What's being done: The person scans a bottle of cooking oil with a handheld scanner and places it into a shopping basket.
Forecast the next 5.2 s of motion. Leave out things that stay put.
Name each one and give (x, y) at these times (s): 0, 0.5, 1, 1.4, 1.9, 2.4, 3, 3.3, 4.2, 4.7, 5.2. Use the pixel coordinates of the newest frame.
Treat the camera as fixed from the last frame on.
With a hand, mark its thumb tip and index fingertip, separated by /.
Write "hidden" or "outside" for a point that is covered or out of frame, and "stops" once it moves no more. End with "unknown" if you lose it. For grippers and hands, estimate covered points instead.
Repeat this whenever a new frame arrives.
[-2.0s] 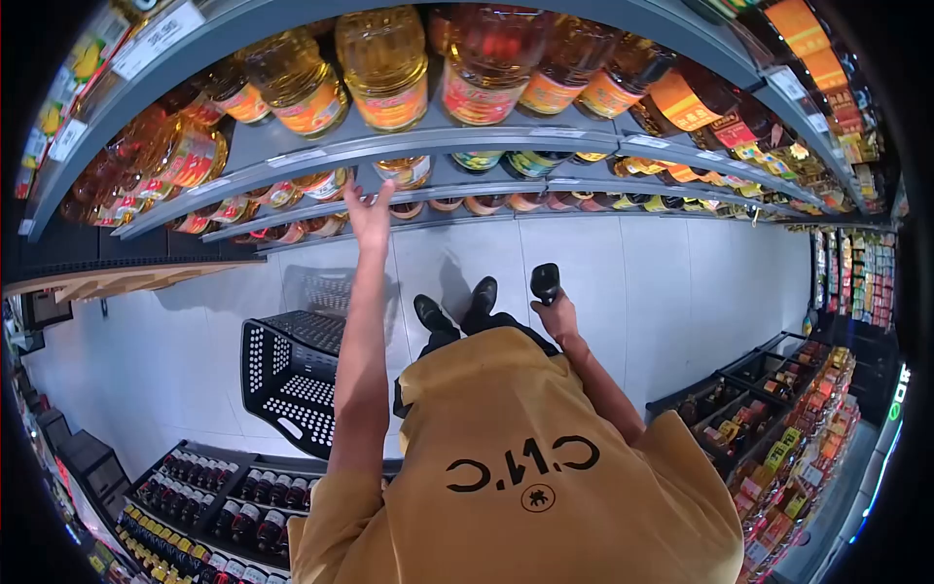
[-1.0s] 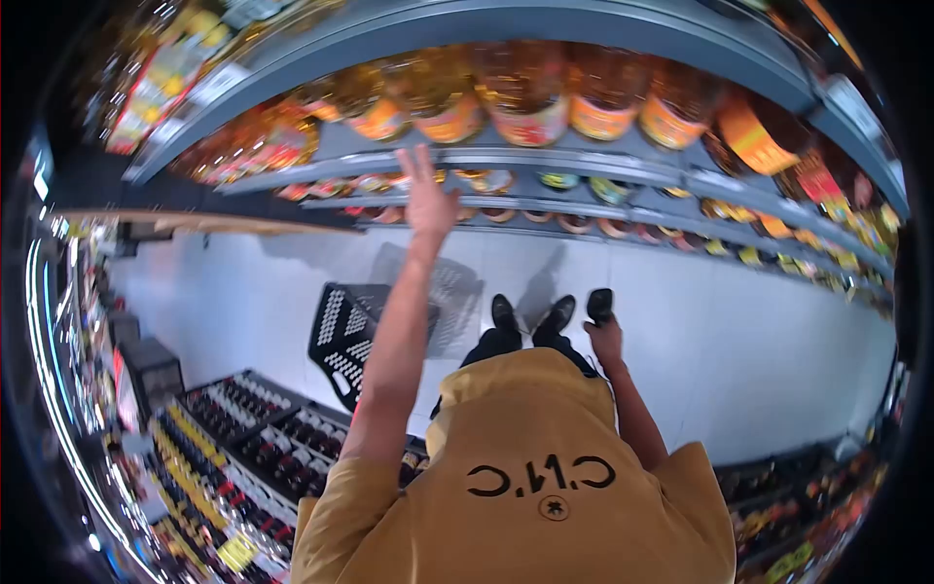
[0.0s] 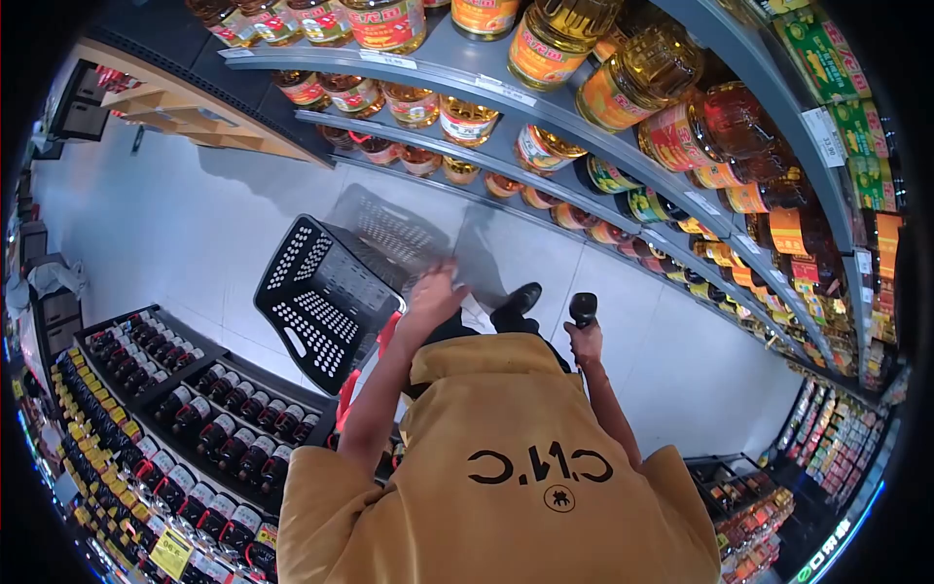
black handheld barcode scanner: (582, 310) (575, 304) (584, 312) (591, 317) (586, 324) (571, 329) (547, 334) (562, 335) (600, 333) (599, 328) (596, 324)
black shopping basket with red handle: (327, 301) (328, 302) (328, 300) (330, 302) (329, 300) (316, 288) (312, 279) (313, 276) (334, 282) stops
left hand: (465, 289)/(452, 259) (408, 339)/(397, 314) (394, 355)/(388, 345) (402, 370)/(386, 356) (399, 362)/(385, 354) (382, 351)/(366, 346) (367, 340)/(352, 337) (365, 343)/(353, 337) (380, 363)/(376, 357) (395, 363)/(388, 344) (453, 343)/(448, 321)
right hand: (568, 324)/(579, 318) (562, 320)/(575, 315) (570, 329)/(583, 321) (578, 335)/(589, 327) (575, 341)/(586, 334) (556, 347)/(571, 338) (532, 352)/(549, 347) (546, 350)/(561, 347) (590, 347)/(597, 344) (590, 342)/(597, 339) (589, 338)/(595, 336)

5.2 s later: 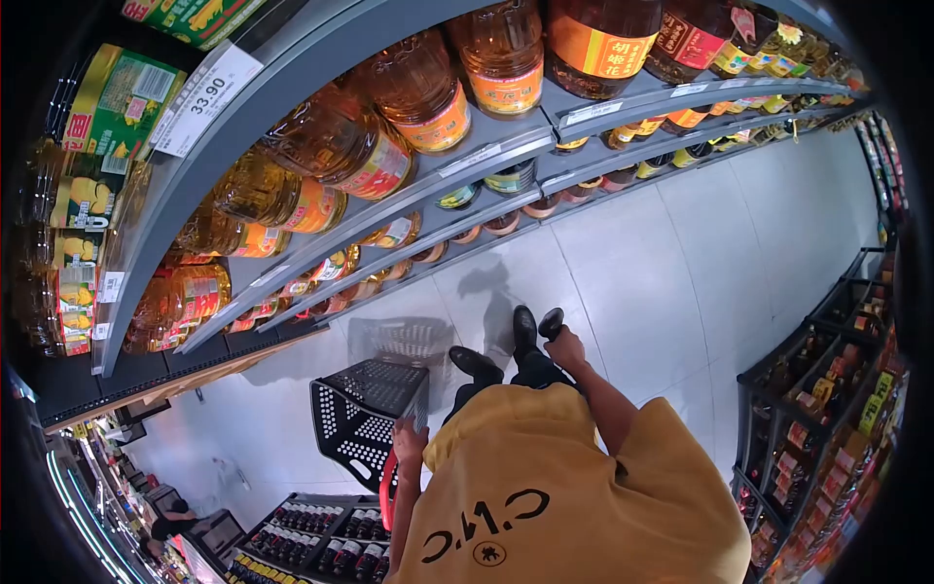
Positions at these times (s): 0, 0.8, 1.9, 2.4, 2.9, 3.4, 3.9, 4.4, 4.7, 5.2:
black handheld barcode scanner: (550, 324) (560, 328) (559, 327) (559, 326) (557, 322) (566, 334) (592, 370) (617, 338) (626, 330) (622, 320)
left hand: (427, 430)/(413, 416) (433, 421)/(420, 409) (437, 430)/(421, 418) (439, 427)/(426, 415) (434, 425)/(419, 412) (434, 429)/(420, 418) (448, 454)/(438, 444) (477, 433)/(468, 422) (485, 425)/(477, 414) (496, 411)/(489, 397)
right hand: (548, 344)/(560, 333) (557, 348)/(566, 339) (555, 348)/(567, 336) (555, 347)/(567, 336) (555, 344)/(564, 334) (562, 356)/(572, 346) (587, 390)/(596, 380) (615, 359)/(621, 350) (626, 349)/(632, 342) (618, 340)/(626, 328)

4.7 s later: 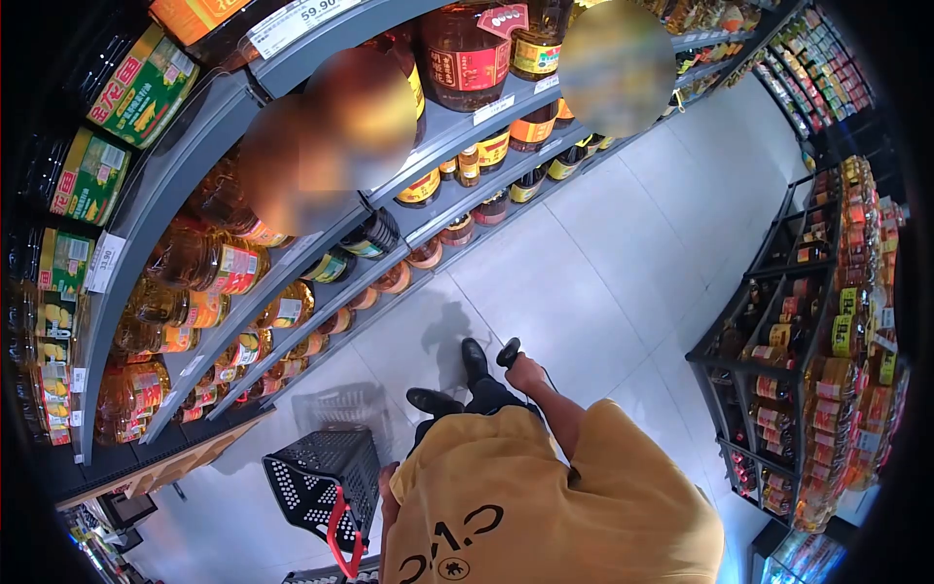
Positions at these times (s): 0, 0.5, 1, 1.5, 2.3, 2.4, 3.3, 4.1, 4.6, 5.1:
black handheld barcode scanner: (508, 353) (504, 345) (493, 336) (474, 351) (470, 348) (468, 347) (450, 357) (431, 365) (422, 374) (431, 371)
left hand: (405, 468)/(397, 459) (406, 453)/(398, 442) (405, 449)/(397, 440) (401, 454)/(393, 446) (399, 455)/(390, 450) (398, 456)/(390, 448) (318, 513)/(307, 515) (332, 523)/(334, 521) (330, 523)/(332, 522) (323, 524)/(325, 523)
right hand: (511, 371)/(519, 362) (505, 364)/(513, 351) (494, 358)/(503, 342) (479, 374)/(486, 356) (473, 370)/(481, 352) (472, 370)/(479, 350) (457, 380)/(463, 358) (439, 386)/(442, 370) (431, 394)/(433, 379) (441, 390)/(444, 374)

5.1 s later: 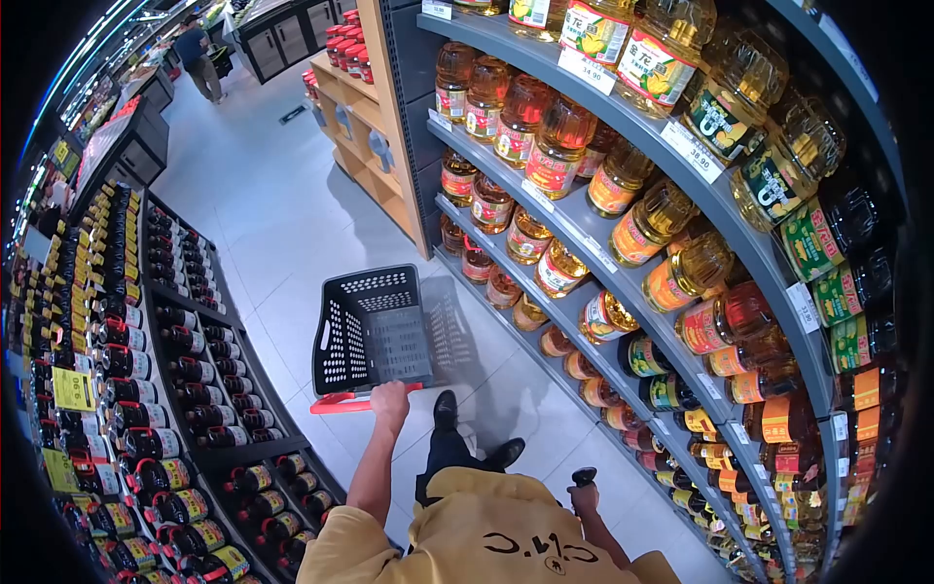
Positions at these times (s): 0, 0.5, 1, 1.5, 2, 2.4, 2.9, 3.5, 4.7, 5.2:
black handheld barcode scanner: (584, 477) (553, 455) (552, 460) (550, 452) (549, 452) (550, 450) (550, 451) (554, 454) (566, 451) (567, 450)
black shopping basket with red handle: (371, 333) (370, 322) (369, 323) (371, 320) (375, 321) (376, 321) (382, 321) (391, 322) (402, 319) (403, 322)
right hand: (570, 489)/(580, 487) (534, 467)/(548, 467) (534, 471)/(548, 469) (531, 464)/(546, 465) (531, 464)/(546, 463) (531, 461)/(547, 462) (534, 463)/(548, 462) (538, 465)/(550, 465) (552, 461)/(563, 460) (552, 460)/(564, 459)

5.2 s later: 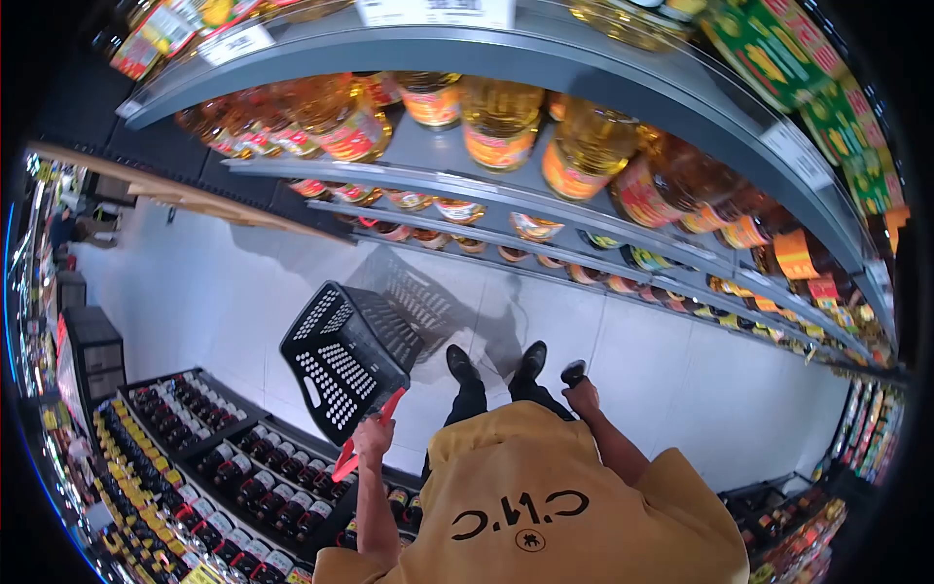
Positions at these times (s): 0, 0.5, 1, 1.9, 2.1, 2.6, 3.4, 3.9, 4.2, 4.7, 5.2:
black handheld barcode scanner: (574, 372) (582, 375) (597, 388) (609, 395) stops
black shopping basket with red handle: (347, 356) (368, 362) (387, 366) (396, 369) (396, 368) (392, 372) (404, 371) (409, 372) (404, 371) (402, 370) (390, 368)
left hand: (392, 423)/(380, 418) (392, 423)/(381, 418) (392, 424)/(379, 427) (396, 434)/(381, 425) (397, 435)/(382, 425) (402, 437)/(384, 422) (405, 441)/(390, 423) stops
right hand: (564, 393)/(577, 381) (574, 393)/(583, 387) (590, 405)/(597, 399) (605, 412)/(609, 406) stops

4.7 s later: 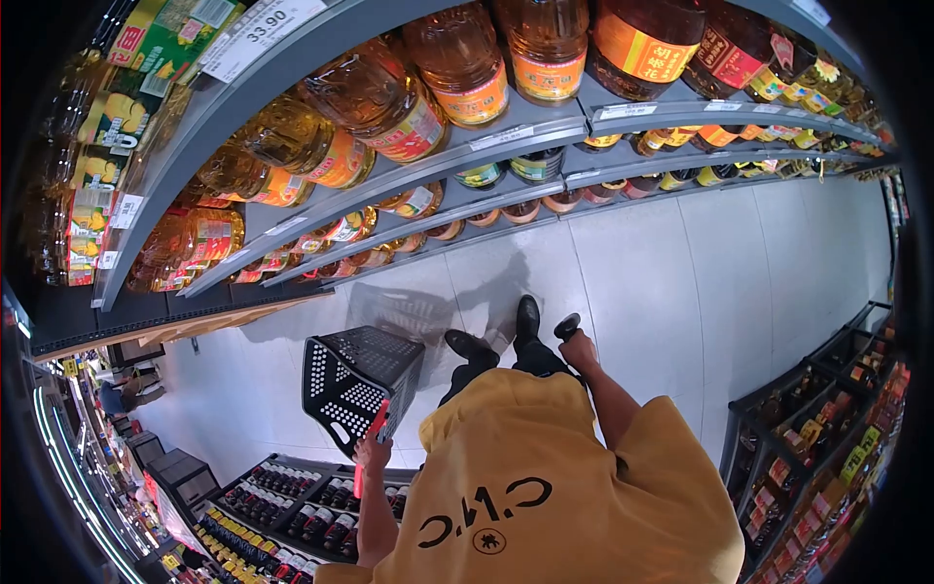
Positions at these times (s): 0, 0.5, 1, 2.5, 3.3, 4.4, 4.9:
black handheld barcode scanner: (566, 327) (563, 324) (555, 324) (509, 347) (500, 332) (473, 351) (452, 368)
black shopping basket with red handle: (358, 384) (348, 386) (332, 396) (295, 414) (298, 406) (280, 404) (274, 411)
left hand: (391, 443)/(374, 430) (391, 441)/(375, 430) (379, 435)/(369, 430) (336, 448)/(337, 452) (332, 445)/(334, 448) (304, 426)/(307, 430) (310, 420)/(306, 418)
right hand: (565, 346)/(574, 338) (561, 344)/(572, 334) (553, 345)/(564, 334) (505, 370)/(519, 354) (496, 356)/(509, 340) (470, 374)/(486, 359) (447, 389)/(462, 374)

